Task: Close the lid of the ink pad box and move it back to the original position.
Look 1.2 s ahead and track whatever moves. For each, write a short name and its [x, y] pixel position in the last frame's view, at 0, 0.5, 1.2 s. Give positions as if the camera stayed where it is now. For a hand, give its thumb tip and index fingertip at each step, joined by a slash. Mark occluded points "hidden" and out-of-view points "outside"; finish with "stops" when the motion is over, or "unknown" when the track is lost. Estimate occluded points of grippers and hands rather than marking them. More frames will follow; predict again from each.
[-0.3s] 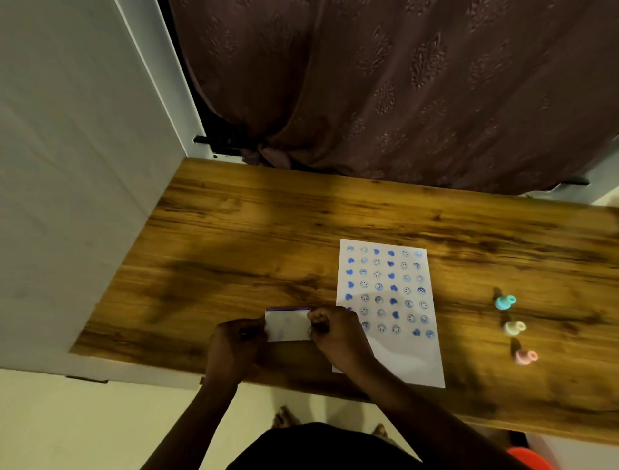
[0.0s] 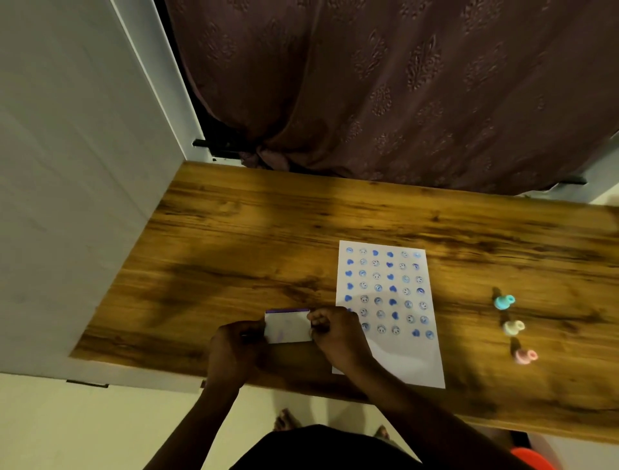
white ink pad box with purple edge: [288, 326] [301, 313] [439, 270]
left hand: [265, 340]/[259, 328] [282, 327]/[283, 312] [416, 279]/[411, 261]
right hand: [311, 328]/[308, 316] [326, 315]/[325, 307] [465, 283]/[467, 272]

